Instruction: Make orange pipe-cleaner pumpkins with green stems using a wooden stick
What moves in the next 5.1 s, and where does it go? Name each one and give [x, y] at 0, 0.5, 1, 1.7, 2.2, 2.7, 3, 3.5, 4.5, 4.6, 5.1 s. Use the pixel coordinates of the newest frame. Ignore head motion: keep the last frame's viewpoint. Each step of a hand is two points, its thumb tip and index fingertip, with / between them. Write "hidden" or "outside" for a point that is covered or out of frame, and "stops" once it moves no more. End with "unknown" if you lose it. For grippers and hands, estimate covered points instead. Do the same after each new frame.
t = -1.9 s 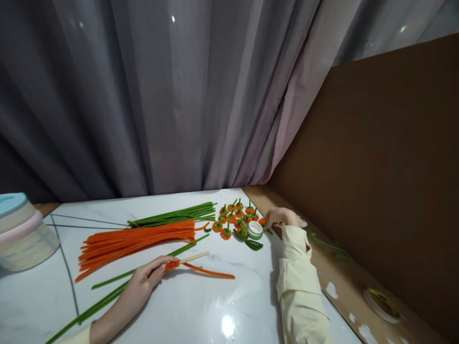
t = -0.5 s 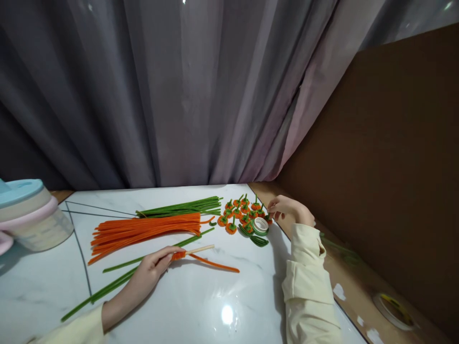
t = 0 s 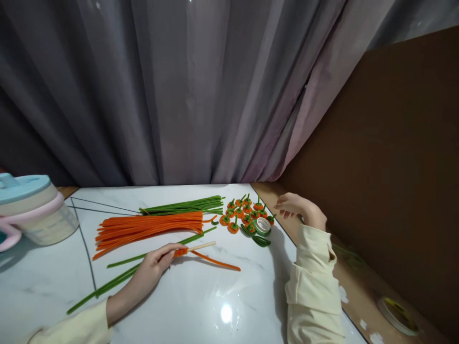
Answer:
wooden stick: [195, 248] [184, 229] [179, 225] [182, 251] [183, 236] [170, 208] [173, 213] [177, 244] [174, 214] [176, 219] [180, 248]
orange pipe cleaner: [200, 255] [185, 239] [167, 231] [172, 250] [168, 237] [156, 218] [161, 220] [165, 242] [162, 220] [164, 223] [167, 245]
left hand: [178, 252]/[185, 250] [170, 241]/[175, 232] [160, 232]/[169, 228] [148, 255]/[180, 250] [158, 231]/[171, 234] [145, 215]/[156, 214] [138, 229]/[157, 218] [146, 239]/[158, 246] [152, 218]/[157, 224] [152, 221]/[158, 227] [158, 237]/[153, 255]
right hand: [276, 209]/[277, 212] [194, 252]/[200, 245] [191, 240]/[181, 242] [191, 244]/[191, 253] [171, 234]/[181, 246] [163, 217]/[164, 228] [175, 232]/[173, 242] [189, 235]/[184, 244] [188, 236]/[179, 235] [190, 238]/[180, 239] [184, 239]/[184, 247]

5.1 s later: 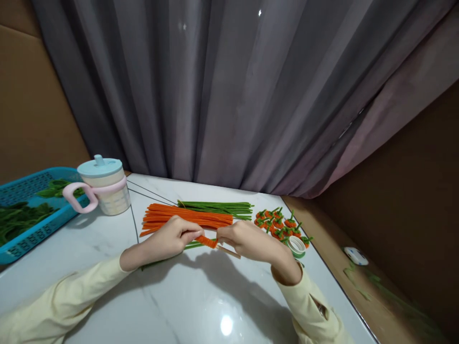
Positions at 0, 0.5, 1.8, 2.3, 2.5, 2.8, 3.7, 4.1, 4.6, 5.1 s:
wooden stick: [221, 248] [219, 214] [222, 247] [219, 211] [216, 210] [212, 224] [217, 209] [216, 216] [210, 224] [213, 221]
orange pipe cleaner: [208, 242] [206, 217] [208, 241] [207, 214] [207, 214] [206, 224] [207, 213] [208, 219] [207, 224] [207, 223]
left hand: [202, 232]/[196, 248] [202, 213]/[201, 223] [200, 232]/[197, 244] [192, 215]/[202, 210] [181, 225]/[203, 212] [177, 234]/[199, 227] [194, 216]/[202, 214] [180, 234]/[201, 221] [180, 241]/[198, 233] [178, 237]/[201, 224]
right hand: [223, 240]/[222, 248] [211, 217]/[214, 225] [224, 237]/[219, 251] [213, 213]/[213, 224] [212, 214]/[211, 230] [227, 235]/[219, 240] [213, 210]/[209, 217] [218, 223]/[212, 229] [215, 234]/[210, 232] [213, 224]/[215, 229]

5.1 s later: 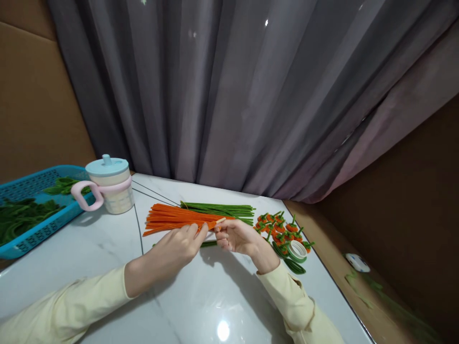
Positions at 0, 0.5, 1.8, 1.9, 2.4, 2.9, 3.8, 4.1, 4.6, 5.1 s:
wooden stick: [217, 223] [216, 225] [226, 237] [227, 236] [214, 217] [213, 221] [213, 225] [213, 223] [212, 225] [219, 228]
orange pipe cleaner: [212, 225] [211, 227] [215, 234] [216, 233] [209, 217] [210, 221] [210, 225] [209, 224] [209, 225] [213, 227]
left hand: [183, 238]/[205, 225] [190, 237]/[206, 228] [198, 227]/[210, 235] [202, 224]/[207, 234] [201, 215]/[201, 221] [205, 217]/[198, 225] [207, 219]/[192, 226] [196, 225]/[188, 221] [200, 222]/[190, 221] [206, 221]/[201, 234]
right hand: [217, 226]/[219, 231] [211, 237]/[218, 236] [220, 227]/[225, 234] [221, 225]/[224, 233] [221, 224]/[218, 202] [223, 220]/[224, 223] [227, 226]/[226, 227] [227, 218]/[223, 222] [225, 220]/[218, 221] [221, 226]/[220, 231]

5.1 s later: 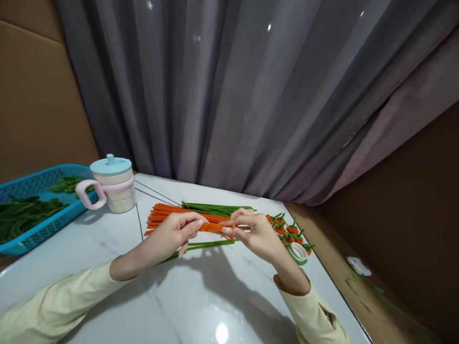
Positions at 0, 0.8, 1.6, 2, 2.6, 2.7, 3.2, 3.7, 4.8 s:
wooden stick: [219, 228] [218, 229] [215, 221] [214, 221] [213, 227] [212, 230] [211, 245] [214, 232] [214, 221]
orange pipe cleaner: [213, 227] [215, 229] [213, 221] [212, 222] [210, 228] [210, 230] [210, 245] [213, 231] [212, 222]
left hand: [207, 221]/[201, 234] [200, 229]/[211, 229] [209, 219]/[199, 234] [202, 223]/[206, 226] [201, 224]/[203, 236] [201, 225]/[204, 237] [200, 232]/[204, 245] [195, 222]/[204, 231] [203, 214]/[200, 227]
right hand: [221, 227]/[220, 232] [221, 226]/[226, 227] [232, 221]/[226, 221] [228, 221]/[221, 223] [227, 228]/[215, 221] [224, 231]/[214, 224] [215, 253]/[212, 242] [221, 233]/[224, 235] [233, 228]/[225, 214]

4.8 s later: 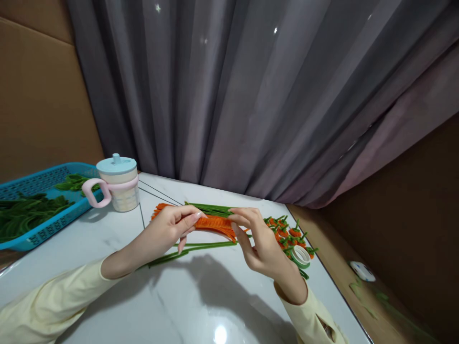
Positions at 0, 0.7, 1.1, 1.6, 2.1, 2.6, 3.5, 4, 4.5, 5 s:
wooden stick: [219, 222] [219, 222] [219, 222] [216, 225] [217, 228] [220, 231] [226, 261] [227, 260] [227, 262] [227, 265]
orange pipe cleaner: [217, 222] [217, 222] [217, 222] [213, 225] [216, 228] [220, 231] [226, 261] [227, 260] [227, 262] [227, 265]
left hand: [208, 214]/[204, 227] [206, 214]/[205, 226] [205, 214]/[205, 225] [204, 220]/[207, 232] [203, 224]/[207, 233] [191, 233]/[213, 231] [212, 254]/[210, 259] [210, 253]/[214, 254] [209, 259]/[220, 254] [209, 262]/[225, 255]
right hand: [237, 229]/[230, 214] [237, 227]/[232, 210] [232, 225]/[229, 211] [234, 225]/[223, 216] [231, 221]/[230, 210] [230, 223]/[233, 213] [245, 272]/[237, 270] [245, 269]/[241, 270] [246, 270]/[239, 266] [245, 274]/[234, 263]

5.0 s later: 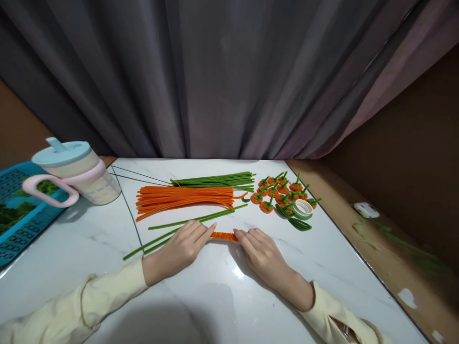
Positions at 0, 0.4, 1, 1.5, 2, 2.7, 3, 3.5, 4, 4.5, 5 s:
wooden stick: [224, 236] [227, 239] [226, 237] [228, 238] [228, 236] [229, 239] [229, 244] [224, 243] stops
orange pipe cleaner: [224, 236] [227, 239] [226, 237] [228, 238] [228, 236] [230, 239] [230, 244] [233, 244] [236, 244] [229, 242] [232, 242]
left hand: [205, 237]/[221, 227] [216, 243]/[233, 228] [220, 242]/[227, 222] [217, 239]/[219, 237] [210, 236]/[215, 239] [217, 241]/[229, 230] [218, 244]/[236, 232] [221, 244]/[236, 215] [232, 258]/[236, 225] [226, 247]/[224, 253] [222, 244]/[223, 252]
right hand: [245, 241]/[232, 232] [240, 243]/[229, 234] [245, 241]/[233, 236] [246, 244]/[235, 240] [244, 239]/[238, 234] [242, 243]/[233, 233] [238, 247]/[230, 244] [237, 252]/[224, 249] [240, 250]/[228, 249] [238, 250]/[230, 248] [233, 247]/[243, 250]

